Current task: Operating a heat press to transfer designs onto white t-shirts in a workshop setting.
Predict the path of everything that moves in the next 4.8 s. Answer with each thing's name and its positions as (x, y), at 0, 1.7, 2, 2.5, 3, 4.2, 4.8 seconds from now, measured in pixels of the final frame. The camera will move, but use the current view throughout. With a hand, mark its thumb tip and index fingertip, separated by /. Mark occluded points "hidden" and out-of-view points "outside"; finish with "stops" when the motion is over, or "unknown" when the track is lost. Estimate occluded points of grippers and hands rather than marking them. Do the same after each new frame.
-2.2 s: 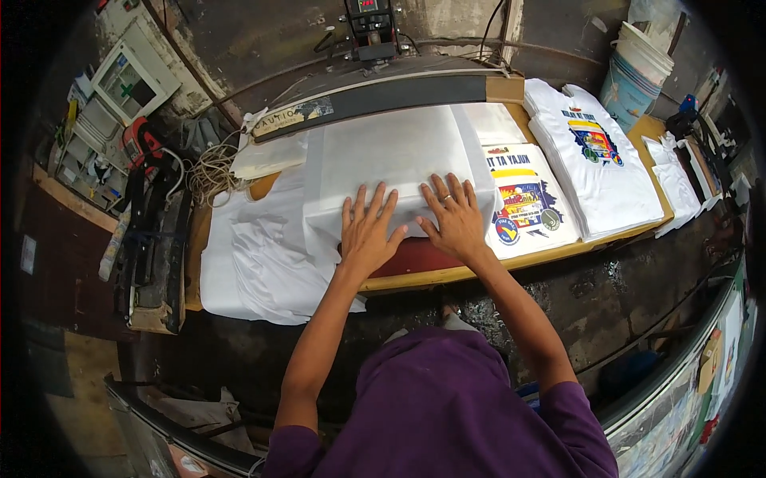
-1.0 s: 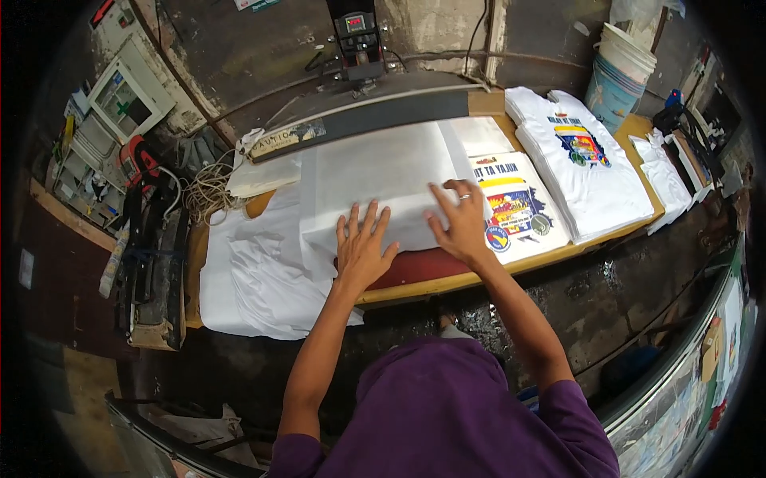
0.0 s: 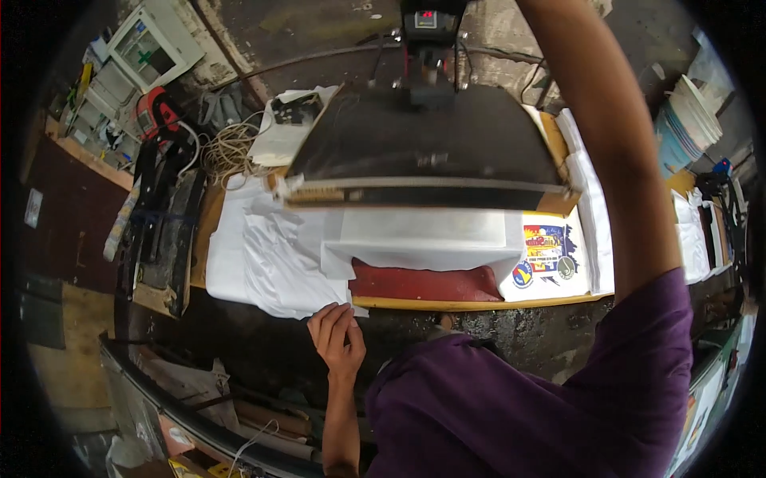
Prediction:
left hand: (351, 318)/(351, 310) (343, 152)/(367, 144) (301, 200)/(295, 179) (499, 371)/(495, 367) (564, 362)/(560, 358) (545, 124)/(541, 126) (540, 124)/(538, 129)
right hand: outside outside (581, 258)/(588, 238) unknown

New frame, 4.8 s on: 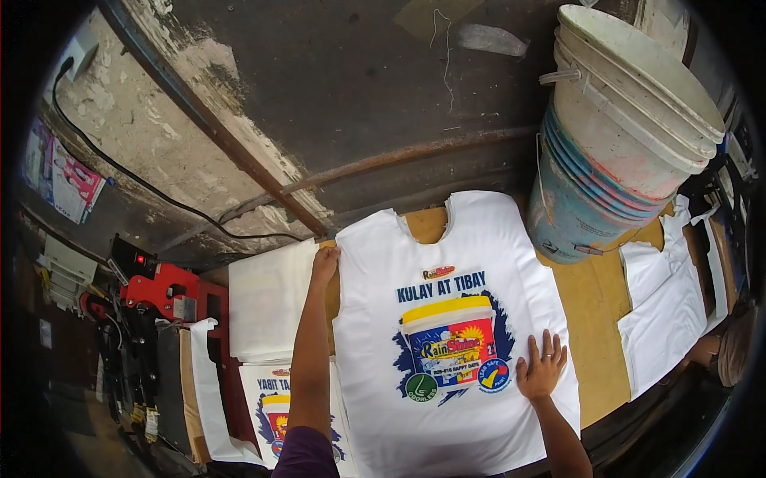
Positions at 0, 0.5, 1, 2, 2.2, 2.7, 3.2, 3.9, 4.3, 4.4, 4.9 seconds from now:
left hand: (334, 248)/(336, 255) (341, 249)/(338, 248) (380, 243)/(372, 225) (455, 252)/(442, 229) (457, 243)/(439, 232) (432, 337)/(422, 309) (387, 453)/(367, 437) (407, 446)/(391, 427) (439, 436)/(423, 418) (428, 455)/(410, 438) outside

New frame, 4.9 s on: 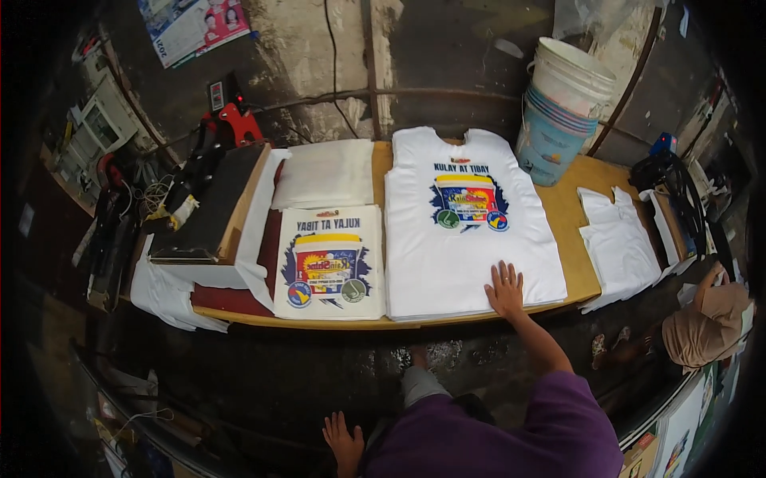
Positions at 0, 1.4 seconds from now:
left hand: (357, 429)/(339, 416) (207, 350)/(210, 344)
right hand: (483, 291)/(491, 270) (159, 236)/(161, 217)

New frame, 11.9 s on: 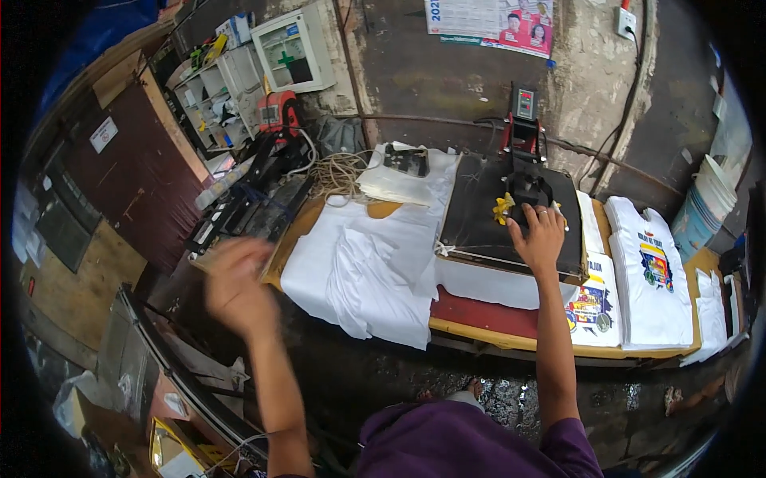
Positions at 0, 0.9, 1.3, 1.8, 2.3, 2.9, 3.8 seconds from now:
left hand: (244, 279)/(253, 276) (416, 346)/(411, 310) (413, 357)/(409, 318) (408, 355)/(402, 312) (407, 354)/(401, 312) (411, 352)/(411, 313) (395, 312)/(395, 292)

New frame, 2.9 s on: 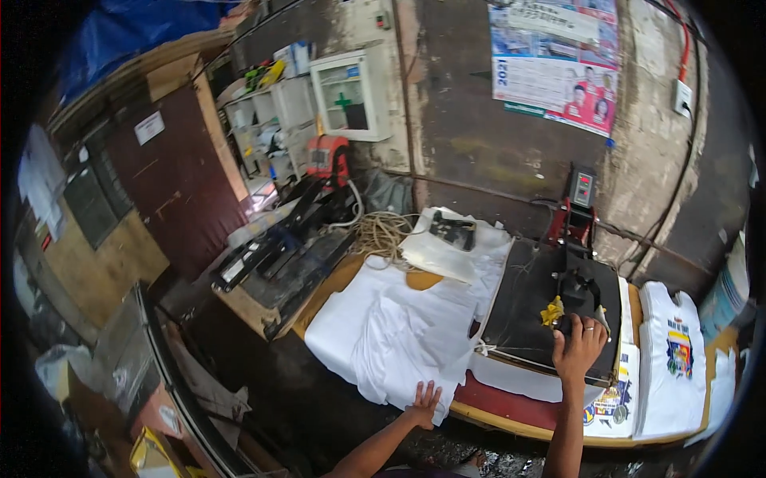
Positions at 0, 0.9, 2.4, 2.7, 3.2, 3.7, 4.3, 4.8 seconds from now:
black heat press upper platen with lever handle: (557, 305) (557, 305) (544, 307) (561, 303) (550, 288) (568, 278) stops
white transfer paper sheet: hidden hidden hidden hidden (556, 343) (556, 343) (582, 386) (676, 360)
left hand: (430, 425)/(439, 389) (424, 388)/(429, 368) (586, 358)/(582, 328) (633, 288)/(635, 234) (437, 283)/(431, 282) (487, 358)/(501, 342) (527, 464)/(537, 459) (553, 449)/(558, 445)
right hand: (558, 330)/(577, 315) (555, 329)/(573, 313) (546, 348)/(549, 339) (593, 273)/(598, 262) (597, 111)/(600, 85) (652, 252)/(656, 230) (629, 404)/(628, 403) (690, 347)/(688, 346)

